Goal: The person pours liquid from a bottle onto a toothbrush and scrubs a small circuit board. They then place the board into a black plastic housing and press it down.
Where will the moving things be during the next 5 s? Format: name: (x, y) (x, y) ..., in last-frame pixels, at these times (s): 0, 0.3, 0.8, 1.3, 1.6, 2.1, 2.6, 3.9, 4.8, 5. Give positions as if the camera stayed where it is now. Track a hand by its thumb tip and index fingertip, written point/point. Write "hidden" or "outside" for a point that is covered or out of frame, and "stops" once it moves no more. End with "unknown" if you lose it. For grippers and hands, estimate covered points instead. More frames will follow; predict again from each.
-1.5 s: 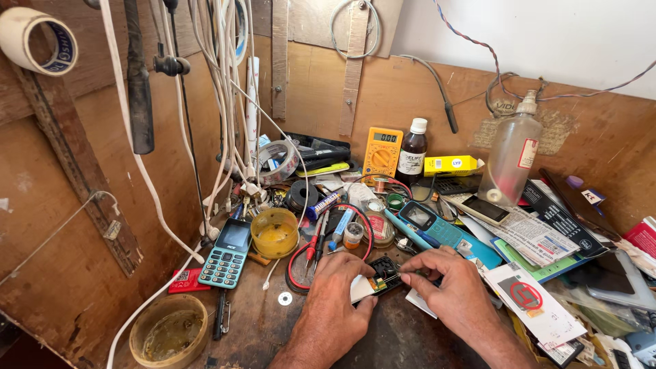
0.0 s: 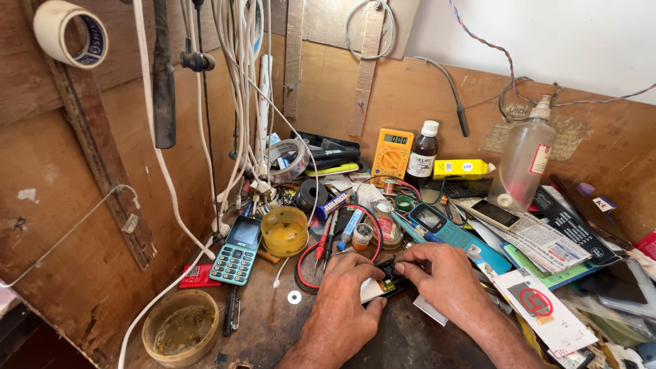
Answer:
left hand: (381, 302)/(379, 278) (382, 304)/(380, 280) (381, 303)/(380, 280) (380, 303)/(380, 279) (381, 304)/(380, 280) (381, 303)/(379, 279) (380, 301)/(377, 266) (380, 300)/(376, 265) (380, 300)/(377, 261) (381, 297)/(372, 253)
right hand: (398, 268)/(402, 264) (398, 268)/(401, 261) (399, 264)/(402, 259) (398, 266)/(400, 264) (397, 266)/(401, 265) (395, 269)/(399, 265) (404, 270)/(403, 260) (406, 266)/(401, 254) (408, 279)/(406, 251) (420, 271)/(414, 255)

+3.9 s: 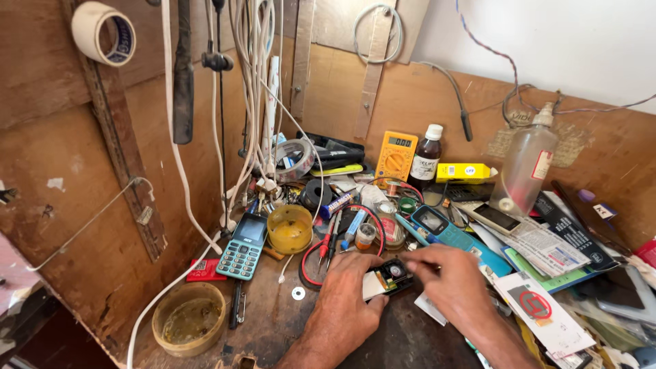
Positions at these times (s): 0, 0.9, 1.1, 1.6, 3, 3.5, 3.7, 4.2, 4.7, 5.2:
small round silver disc: (298, 293) (298, 293) (298, 293) (298, 293) hidden (386, 274) (394, 269) (395, 268) (408, 263) (395, 261)
left hand: (383, 298)/(380, 263) (382, 298)/(380, 259) (384, 295)/(376, 252) (385, 303)/(368, 242) (278, 320)/(311, 268) (385, 269)/(378, 251) (390, 264)/(383, 250) (397, 264)/(388, 246) (382, 284)/(374, 246) (381, 282)/(374, 248)
right hand: (409, 266)/(404, 254) (411, 278)/(409, 251) (423, 271)/(417, 255) (424, 275)/(420, 255) (423, 276)/(422, 259) (425, 275)/(422, 261) (415, 278)/(416, 261) (405, 284)/(412, 263) (409, 272)/(416, 259) (397, 267)/(404, 254)

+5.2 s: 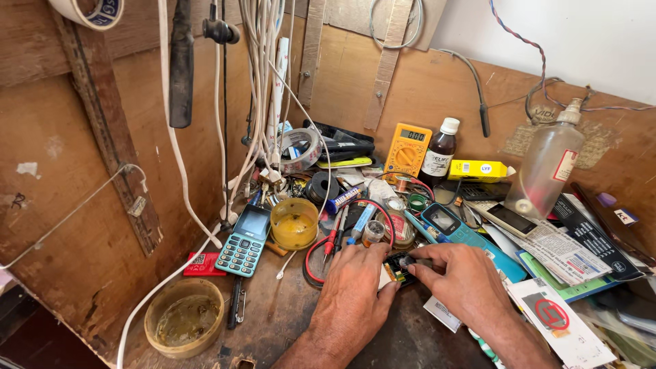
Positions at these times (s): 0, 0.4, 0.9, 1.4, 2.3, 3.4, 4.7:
right hand: (409, 270)/(416, 257) (405, 269)/(412, 254) (404, 272)/(411, 259) (403, 272)/(409, 257) (405, 266)/(408, 257) (426, 266)/(415, 253) (426, 288)/(419, 241)

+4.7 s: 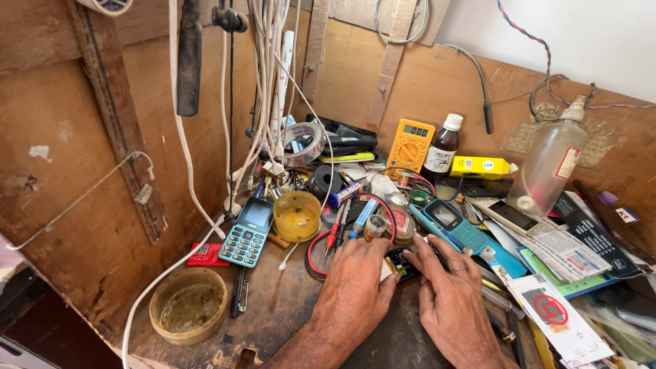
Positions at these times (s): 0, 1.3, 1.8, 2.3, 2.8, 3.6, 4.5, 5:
right hand: (427, 281)/(420, 235) (429, 274)/(425, 240) (424, 256)/(423, 247) (414, 259)/(422, 254) (422, 248)/(428, 246) (425, 261)/(426, 257) (413, 252)/(416, 250) (410, 255)/(412, 248)

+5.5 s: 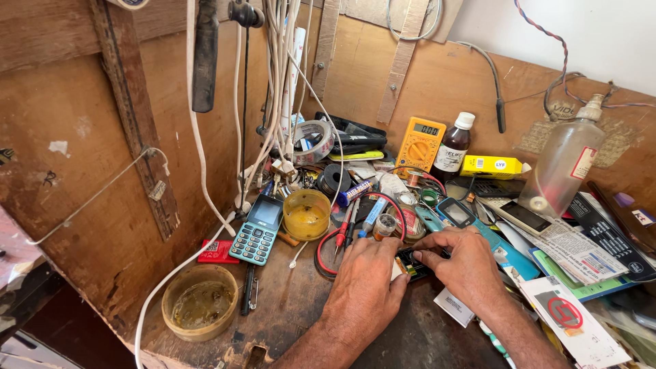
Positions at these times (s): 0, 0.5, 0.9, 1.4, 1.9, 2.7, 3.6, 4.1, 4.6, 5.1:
left hand: (404, 280)/(397, 253) (403, 279)/(398, 251) (402, 278)/(396, 253) (402, 279)/(395, 253) (403, 281)/(396, 254) (403, 280)/(397, 251) (414, 293)/(404, 249) (412, 285)/(402, 238) (413, 278)/(402, 230) (408, 279)/(398, 229)
right hand: (417, 257)/(419, 250) (430, 252)/(430, 244) (412, 257)/(420, 249) (411, 259)/(418, 251) (413, 259)/(419, 250) (428, 273)/(424, 245) (466, 266)/(461, 252) (470, 261)/(467, 251) (429, 240)/(423, 252) (424, 243)/(422, 253)

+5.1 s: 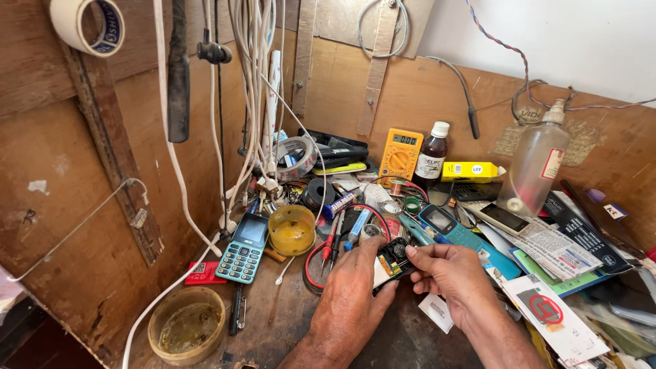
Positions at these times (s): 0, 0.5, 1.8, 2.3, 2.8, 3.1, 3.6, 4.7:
black phone with open back and white battery: (387, 265) (389, 264) (386, 266) (387, 264) (386, 262) (387, 264) (386, 264) (407, 282)
left hand: (394, 286)/(380, 238) (393, 286)/(380, 239) (390, 289)/(377, 243) (390, 288)/(375, 242) (388, 286)/(375, 239) (392, 286)/(378, 239) (390, 289)/(375, 240) (383, 249)/(382, 230)
right hand: (409, 249)/(408, 259) (421, 247)/(413, 258) (408, 251)/(409, 260) (415, 248)/(409, 257) (415, 249)/(409, 255) (411, 247)/(407, 259) (413, 248)/(407, 257) (406, 244)/(398, 249)

